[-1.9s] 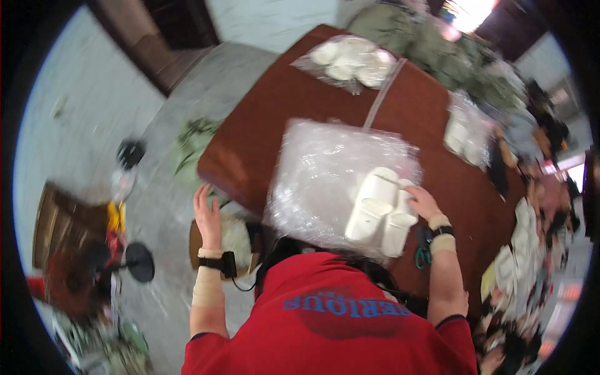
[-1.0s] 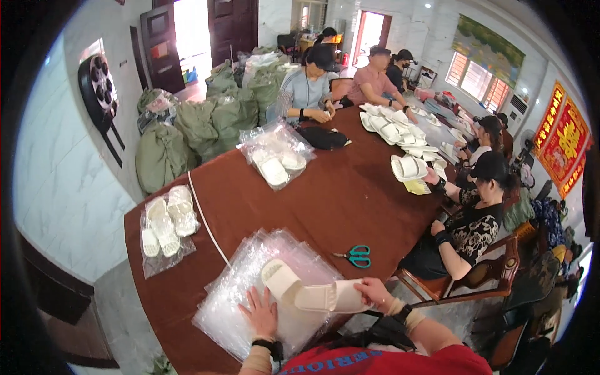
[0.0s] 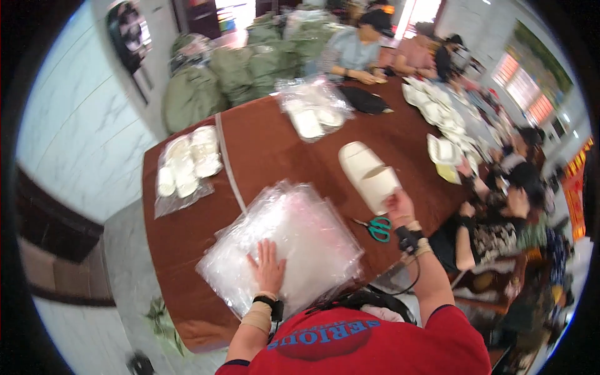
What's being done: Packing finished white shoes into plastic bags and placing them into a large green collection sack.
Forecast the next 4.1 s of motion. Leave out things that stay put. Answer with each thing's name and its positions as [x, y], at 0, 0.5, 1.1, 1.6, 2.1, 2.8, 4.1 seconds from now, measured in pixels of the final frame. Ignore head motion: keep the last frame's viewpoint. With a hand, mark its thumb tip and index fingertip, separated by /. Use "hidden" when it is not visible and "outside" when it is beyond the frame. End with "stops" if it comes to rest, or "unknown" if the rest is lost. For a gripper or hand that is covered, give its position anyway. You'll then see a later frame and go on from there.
white slipper: [373, 182] [374, 151] hidden hidden hidden hidden hidden
white slipper: [364, 169] [369, 144] hidden hidden hidden hidden hidden
pair of white slippers: [195, 154] [195, 154] [218, 135] [304, 213] [299, 261] [301, 260] [305, 258]
clear plastic bag: [194, 157] [194, 157] [220, 126] [322, 195] [310, 255] stops
right hand: [397, 188]/[394, 189] [269, 162]/[266, 161] [247, 87]/[245, 91] [349, 100]/[350, 110] [360, 224]/[355, 225] [347, 232]/[347, 229] [337, 237]/[339, 240]

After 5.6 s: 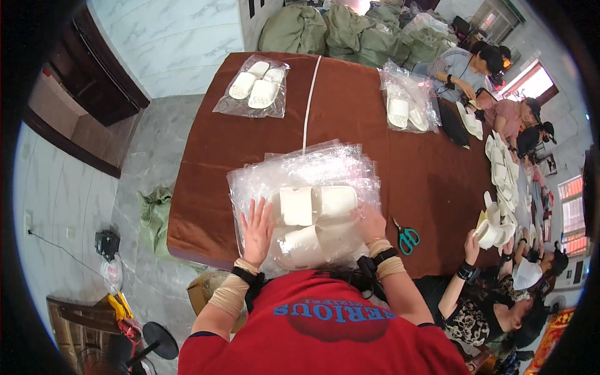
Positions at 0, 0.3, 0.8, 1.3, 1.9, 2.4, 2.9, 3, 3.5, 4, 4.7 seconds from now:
pair of white slippers: [315, 223] [312, 224] [340, 215] [433, 179] stops
clear plastic bag: [317, 225] [316, 224] [311, 218] [311, 210] hidden hidden hidden hidden hidden hidden hidden
clear plastic bag: [254, 87] [254, 87] [254, 87] [254, 87] [254, 87] [309, 107] [380, 127] [358, 127] [302, 213] [303, 206] [303, 206]
white slipper with textured insole: [247, 81] [247, 81] [247, 81] [247, 81] [247, 81] [295, 108] [387, 140] [385, 141] [380, 147] stops
white slipper with textured insole: [266, 89] [266, 89] [266, 89] [266, 89] [266, 89] [317, 111] [402, 150] [399, 155] [387, 176] stops
left hand: [268, 222]/[268, 202] [276, 228]/[264, 205] [276, 227]/[268, 206] [273, 226]/[268, 207] [278, 237]/[272, 219] [274, 231]/[268, 214] [271, 227]/[268, 209] [271, 227]/[268, 208] [267, 227]/[268, 209] [262, 229]/[251, 212] [277, 228]/[273, 206]
right hand: [353, 214]/[357, 212] [327, 236]/[320, 219] [350, 222]/[343, 211] [439, 185]/[439, 177] [273, 126]/[269, 106] [344, 93]/[346, 95] [412, 128]/[407, 126] [398, 148]/[390, 138] [292, 254]/[291, 234] [277, 256]/[274, 231] [322, 219]/[318, 200]

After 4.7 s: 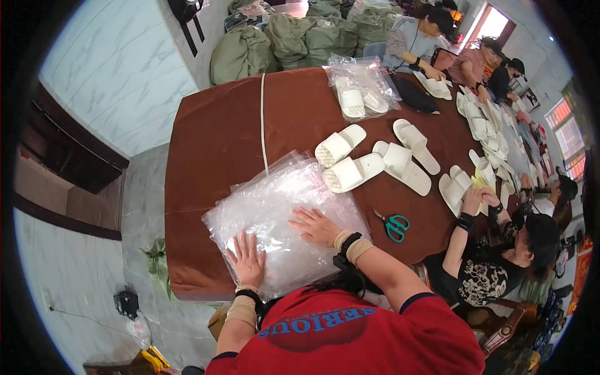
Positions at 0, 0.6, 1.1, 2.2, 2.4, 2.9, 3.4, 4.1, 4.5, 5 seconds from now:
white slipper with textured insole: [340, 145] [336, 146] [287, 235] stops
white slipper with textured insole: [353, 172] [352, 148] [323, 240] [322, 240] [322, 240] [322, 240] [322, 240] [322, 240] [321, 244] [321, 239]
teal scissors: [394, 225] [394, 225] [394, 225] [391, 227] [393, 231] [359, 234] [309, 259] hidden hidden [381, 216]
left hand: [263, 255]/[252, 236] [264, 253]/[253, 235] [265, 253]/[253, 234] [281, 263]/[279, 260] [279, 261]/[277, 258] [277, 258]/[275, 255] [279, 256]/[276, 254] [206, 354]/[207, 354] [218, 347]/[212, 348] [269, 258]/[259, 239]
right hand: [301, 234]/[292, 218] [355, 137]/[356, 132] [340, 228]/[336, 217] [395, 232]/[394, 217] [395, 233]/[397, 218] [365, 241]/[357, 222] [322, 262]/[311, 250] [354, 208]/[353, 204] [327, 223]/[327, 221] [332, 247]/[332, 234]

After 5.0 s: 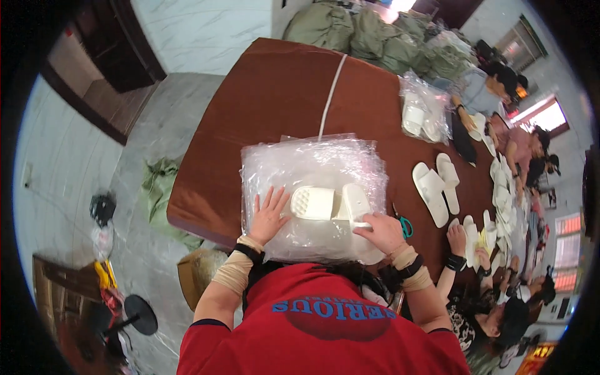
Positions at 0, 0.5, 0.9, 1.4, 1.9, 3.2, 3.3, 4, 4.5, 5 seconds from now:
white slipper with textured insole: [319, 203] [313, 202] [354, 173] [355, 188] stops
white slipper with textured insole: [360, 217] [333, 206] [358, 186] [358, 196] stops
large green woven sack: [159, 194] [159, 194] [159, 194] [159, 194] [159, 194] [159, 194] [159, 194] [165, 185] [174, 185] [141, 154]
left hand: [288, 217]/[288, 194] [286, 222]/[284, 194] [281, 223]/[280, 194] [211, 258]/[203, 248] [201, 294]/[198, 293] [94, 226]/[95, 225] [93, 221]/[95, 219] [92, 183]/[95, 182] [109, 137]/[113, 138] [136, 137]/[144, 136]
right hand: [358, 231]/[362, 220] [336, 223]/[333, 220] [351, 212]/[353, 204] [390, 209]/[391, 199] [366, 195]/[364, 190] [153, 199]/[158, 199] [154, 201]/[159, 201] [175, 197]/[189, 192] [158, 197]/[161, 201] [135, 156]/[140, 159]

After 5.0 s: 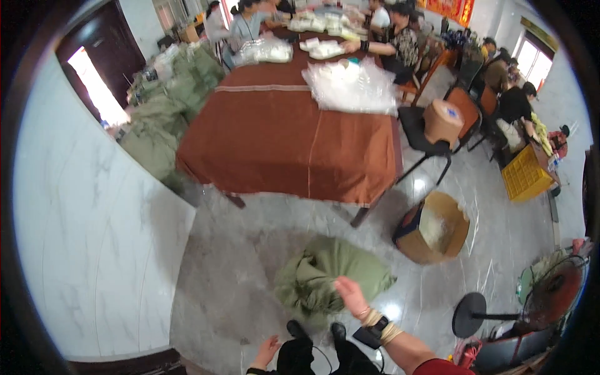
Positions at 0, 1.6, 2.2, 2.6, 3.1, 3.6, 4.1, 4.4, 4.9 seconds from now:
large green woven sack: [330, 278] [199, 50] [239, 96] [247, 59] [251, 80] [239, 97] [239, 95] [236, 97] [240, 88]
bagged pair of white slippers: hidden hidden hidden hidden [273, 38] [272, 57] [272, 69] [287, 55] [299, 55]
left hand: [282, 347]/[278, 337] [147, 20]/[145, 18] [172, 133]/[161, 129] [213, 39]/[217, 29] [241, 55]/[234, 54] [237, 80]/[232, 79] [240, 83]/[235, 83] [245, 82]/[241, 82] [246, 72]/[240, 72]
right hand: [336, 284]/[336, 281] [255, 16]/[255, 20] [278, 69]/[283, 63] [272, 59]/[267, 52] [274, 50]/[274, 51] [275, 64]/[281, 67] [276, 68]/[278, 69] [303, 48]/[308, 47] [277, 93]/[276, 95]

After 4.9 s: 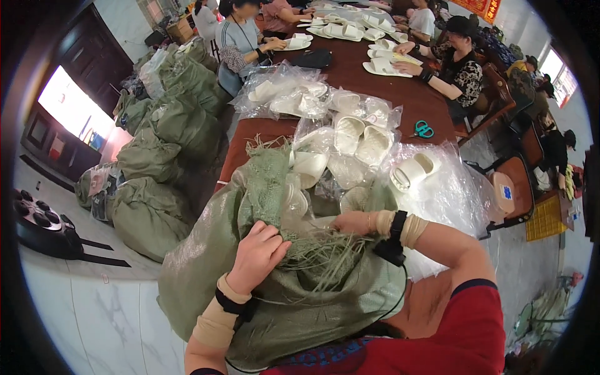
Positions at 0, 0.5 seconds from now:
bagged pair of white slippers: [323, 202] [332, 165]
left hand: [288, 246]/[278, 247] [294, 225]/[284, 227]
right hand: [332, 236]/[327, 225] [371, 125]/[378, 103]

